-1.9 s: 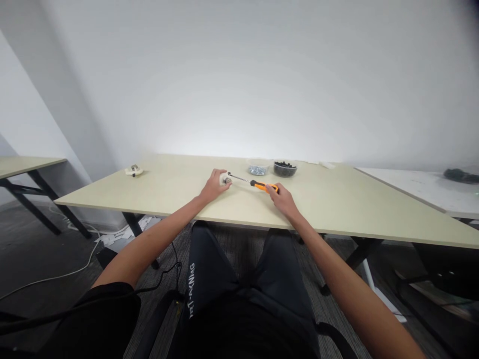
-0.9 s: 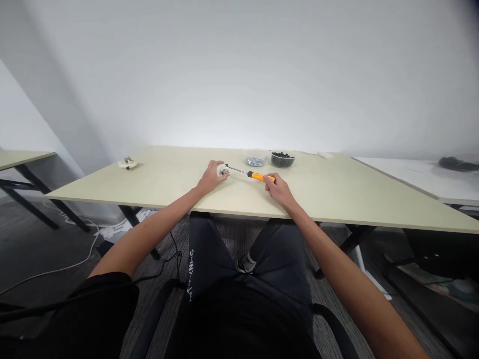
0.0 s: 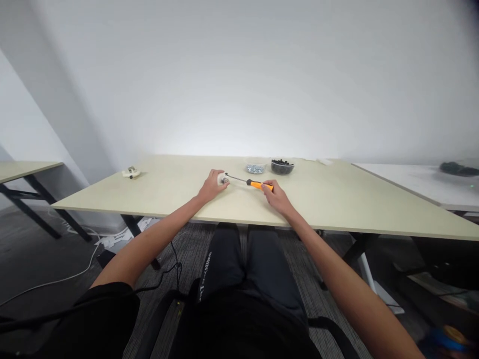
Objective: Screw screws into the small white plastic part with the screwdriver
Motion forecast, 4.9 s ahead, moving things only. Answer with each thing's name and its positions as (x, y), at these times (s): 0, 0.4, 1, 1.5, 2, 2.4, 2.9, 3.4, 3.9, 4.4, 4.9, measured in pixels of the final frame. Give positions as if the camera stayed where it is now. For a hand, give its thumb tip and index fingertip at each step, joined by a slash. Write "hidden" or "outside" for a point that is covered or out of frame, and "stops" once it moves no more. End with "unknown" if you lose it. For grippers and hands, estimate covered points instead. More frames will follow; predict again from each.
orange and black screwdriver: (253, 183) (254, 181) (252, 172) (251, 172) (247, 173) (247, 173) (257, 178) (253, 184) stops
small white plastic part: (222, 178) (224, 178) (222, 168) (222, 170) (219, 168) (219, 167) (222, 177) stops
left hand: (228, 181)/(225, 171) (228, 182)/(226, 171) (227, 172)/(223, 162) (226, 175)/(223, 165) (223, 173)/(218, 163) (223, 174)/(219, 163) (226, 183)/(224, 170) (227, 184)/(222, 173) (227, 183)/(219, 173) (227, 183)/(221, 173) (225, 179)/(224, 174)
right hand: (264, 183)/(263, 183) (265, 183)/(263, 182) (263, 173)/(261, 175) (261, 170)/(261, 175) (253, 175)/(255, 176) (256, 173)/(257, 176) (269, 174)/(269, 179) (262, 191)/(265, 186) (262, 191)/(264, 188) (261, 190)/(262, 190) (263, 186)/(264, 189)

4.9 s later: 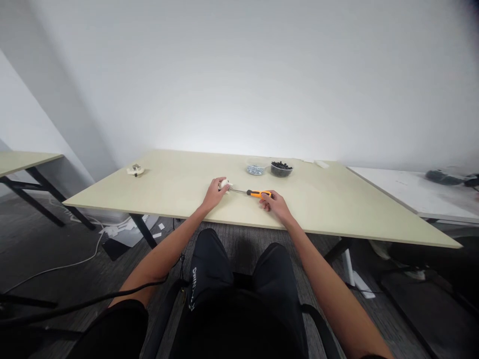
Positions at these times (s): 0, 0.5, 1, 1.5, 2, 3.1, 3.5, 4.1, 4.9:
left hand: (228, 185)/(226, 179) (221, 183)/(221, 180) (221, 185)/(222, 180) (221, 184)/(224, 180) (221, 185)/(224, 180) (131, 161)/(150, 170) (237, 200)/(228, 186) (222, 189)/(222, 181) (223, 191)/(224, 182)
right hand: (262, 194)/(263, 195) (265, 198)/(269, 195) (265, 206)/(265, 198) stops

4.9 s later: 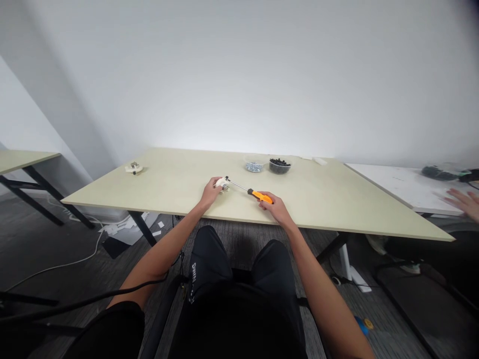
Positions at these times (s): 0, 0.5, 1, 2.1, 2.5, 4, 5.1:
right hand: (262, 204)/(257, 194) (261, 200)/(261, 194) (263, 198)/(268, 190) (267, 192)/(269, 192) (265, 194)/(267, 192) (266, 194)/(268, 193) (270, 191)/(271, 189)

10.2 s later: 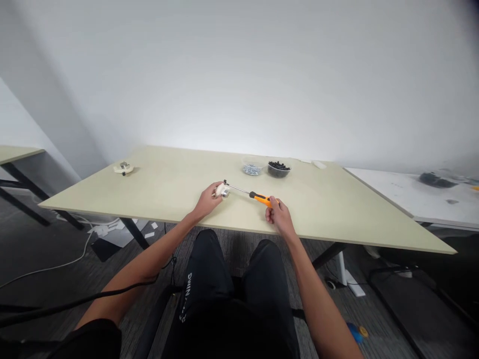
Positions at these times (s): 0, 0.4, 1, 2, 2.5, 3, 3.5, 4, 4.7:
orange and black screwdriver: (257, 196) (257, 195) (259, 192) (264, 169) (264, 170) (264, 169) (262, 172) stops
small white plastic part: (222, 189) (223, 190) (225, 187) (235, 189) (234, 186) stops
left hand: (221, 197)/(224, 183) (222, 198)/(225, 184) (225, 194)/(227, 181) (234, 183)/(239, 188) (235, 178)/(236, 180) (232, 173)/(236, 178) (232, 173)/(234, 181) stops
right hand: (271, 196)/(267, 203) (269, 198)/(271, 199) (273, 191)/(271, 200) (273, 160)/(274, 154) (272, 162)/(274, 157) (274, 160)/(275, 158) (273, 162)/(273, 159) (271, 164)/(270, 161) (271, 162)/(267, 164)

